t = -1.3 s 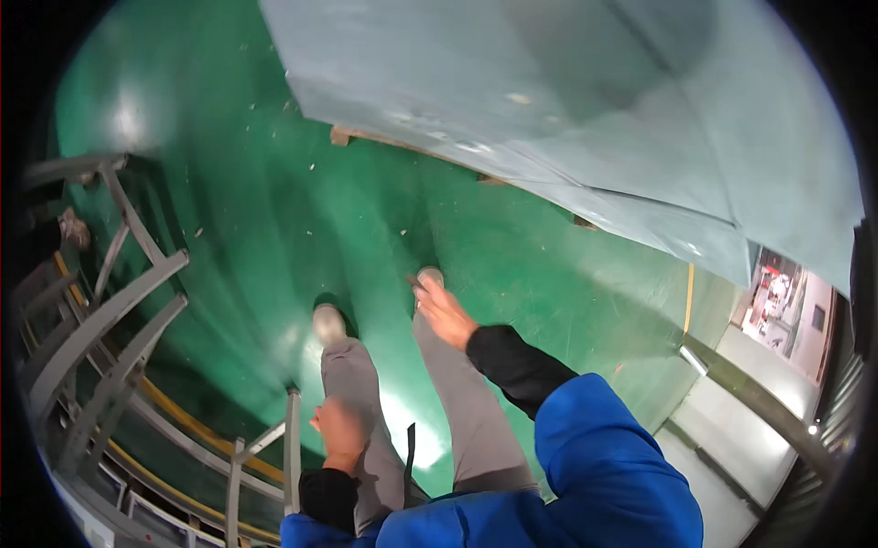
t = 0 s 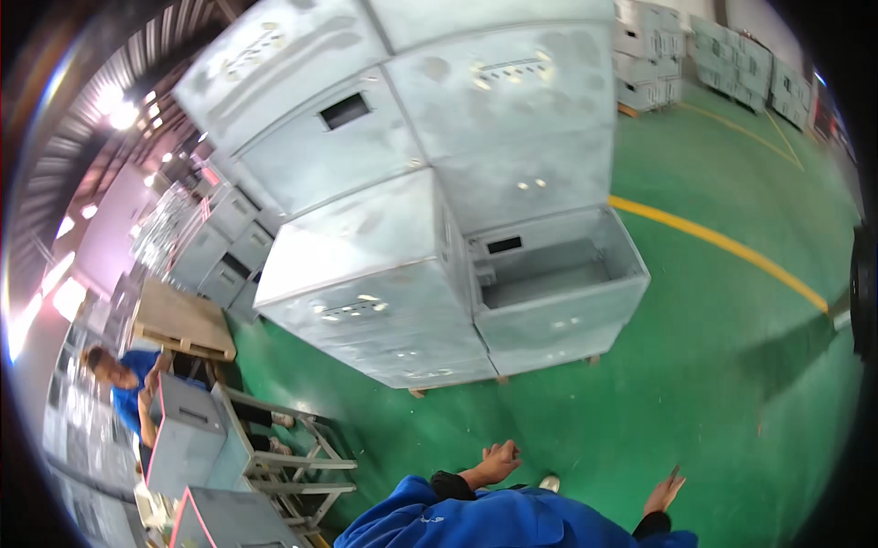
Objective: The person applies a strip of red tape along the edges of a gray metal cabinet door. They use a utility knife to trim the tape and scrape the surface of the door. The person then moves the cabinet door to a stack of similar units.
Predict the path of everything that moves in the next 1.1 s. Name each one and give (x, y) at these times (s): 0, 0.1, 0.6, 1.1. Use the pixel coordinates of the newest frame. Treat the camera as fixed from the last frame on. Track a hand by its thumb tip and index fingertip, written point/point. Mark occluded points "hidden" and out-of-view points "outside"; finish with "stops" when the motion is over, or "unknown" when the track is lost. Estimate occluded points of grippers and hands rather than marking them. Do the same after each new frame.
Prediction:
small utility knife: (674, 475) (659, 465) (621, 408) (593, 240)
left hand: (517, 462)/(513, 451) (499, 451)/(494, 441) (385, 362)/(374, 354) (320, 278)/(309, 274)
right hand: (676, 476)/(675, 472) (660, 468)/(659, 465) (622, 410)/(618, 411) (600, 234)/(597, 230)

